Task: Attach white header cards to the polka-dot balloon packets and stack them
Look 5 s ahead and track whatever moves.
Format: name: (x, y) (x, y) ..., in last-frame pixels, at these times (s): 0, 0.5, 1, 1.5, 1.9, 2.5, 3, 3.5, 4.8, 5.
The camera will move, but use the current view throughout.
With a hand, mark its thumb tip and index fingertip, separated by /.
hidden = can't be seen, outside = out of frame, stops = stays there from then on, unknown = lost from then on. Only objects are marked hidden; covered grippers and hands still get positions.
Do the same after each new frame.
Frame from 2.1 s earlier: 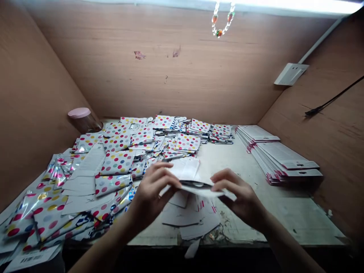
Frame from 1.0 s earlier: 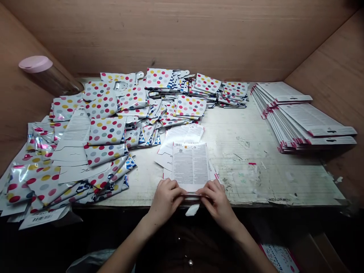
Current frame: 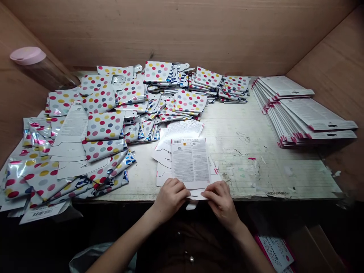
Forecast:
white printed card sleeve: (189, 165) (191, 166) (188, 165) (298, 94) (281, 85) stops
white printed card sleeve: hidden hidden (172, 142) (177, 144) (177, 145) (180, 149) (198, 148) (191, 156) hidden hidden
left hand: (188, 194)/(189, 195) (186, 188)/(182, 185) (184, 187)/(179, 188) (174, 148)/(158, 139) (171, 147)/(156, 140) (174, 156)/(160, 145) (190, 162)/(180, 148) (173, 165)/(170, 155) unknown
right hand: (208, 195)/(202, 196) (201, 189)/(206, 192) (204, 185)/(212, 181) (328, 97)/(324, 101) (308, 87)/(311, 88) (194, 174)/(188, 170) (207, 173)/(201, 168) (212, 176)/(203, 170) (224, 140)/(218, 134) (236, 100)/(233, 82)

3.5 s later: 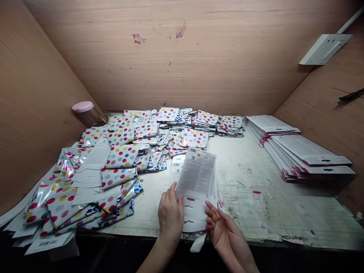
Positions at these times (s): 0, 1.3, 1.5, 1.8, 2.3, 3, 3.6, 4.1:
white printed card sleeve: (195, 186) hidden hidden hidden (167, 191) (170, 183) (180, 194) (188, 189)
bunch of polka-dot balloon packets: (230, 125) (230, 125) (229, 123) (230, 125) (227, 169) (230, 176) stops
right hand: (216, 209)/(208, 202) (225, 172)/(219, 166) (234, 135)/(229, 121) (234, 132)/(228, 125) (219, 187)/(227, 172) (231, 229)/(212, 206) unknown

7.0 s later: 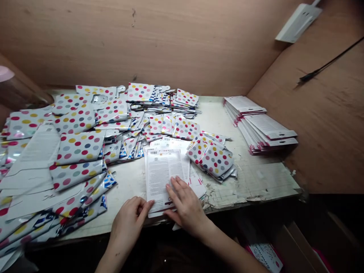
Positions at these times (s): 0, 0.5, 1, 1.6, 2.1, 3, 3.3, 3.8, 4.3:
white printed card sleeve: (166, 178) (211, 142) (273, 128) stops
white printed card sleeve: hidden (173, 172) (156, 162) (153, 168) (137, 201) (143, 178) (137, 175) (161, 188) (164, 171)
polka-dot balloon packet: (216, 159) (216, 159) (216, 159) (216, 159) (216, 159) (187, 195) (170, 197) hidden hidden
left hand: (153, 201)/(145, 213) (159, 185)/(140, 175) (147, 182)/(137, 179) (164, 204)/(151, 195) (117, 235)/(150, 166) (117, 186)/(156, 157) (115, 183)/(147, 156) (140, 201)/(177, 172) (160, 183)/(144, 166)
right hand: (167, 210)/(168, 188) (239, 163)/(231, 150) (241, 159)/(238, 149) (175, 188)/(170, 196) (195, 202)/(180, 211) (200, 208)/(183, 194) (184, 207)/(168, 191) (174, 211)/(162, 190) (188, 187)/(181, 182)

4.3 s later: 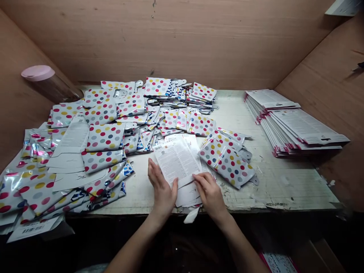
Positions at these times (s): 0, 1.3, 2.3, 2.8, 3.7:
white printed card sleeve: (178, 165) (180, 170) (177, 168) (179, 168) (317, 124)
left hand: (174, 176)/(159, 158) (185, 213)/(186, 185) (174, 201)/(179, 201) (174, 188)/(164, 191) (164, 173)/(156, 170)
right hand: (201, 183)/(194, 177) (216, 224)/(212, 228) (198, 209)/(192, 199) (191, 195)/(187, 187) (279, 150)/(279, 139)

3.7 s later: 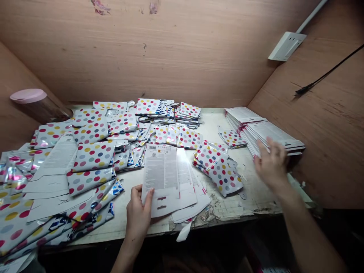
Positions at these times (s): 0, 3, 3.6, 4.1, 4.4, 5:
white printed card sleeve: (161, 178) (138, 178) (166, 191) (168, 181) (168, 177) (168, 176)
left hand: (155, 188)/(147, 186) (110, 182)/(151, 159) (155, 196)/(179, 175) (165, 187)/(154, 170) (176, 198)/(170, 181) (173, 206)/(170, 183)
right hand: (255, 158)/(253, 149) (199, 228)/(178, 213) unknown

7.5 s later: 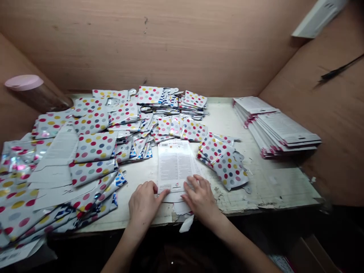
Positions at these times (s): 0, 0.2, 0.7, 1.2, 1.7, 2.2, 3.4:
white printed card sleeve: (175, 168) (174, 169) (296, 124) stops
white printed card sleeve: hidden hidden (175, 169) (168, 159) (165, 174) (166, 199) (159, 177)
left hand: (166, 187)/(157, 193) (162, 185)/(152, 198) (175, 180)/(155, 166) (169, 183)/(155, 172) (174, 209)/(164, 196) (151, 214)/(171, 174) (140, 182)/(165, 159)
right hand: (184, 192)/(184, 184) (171, 196)/(173, 178) (308, 138)/(295, 131) (208, 191)/(197, 182) (186, 191)/(179, 187) (209, 214)/(180, 218) (196, 211)/(185, 196)

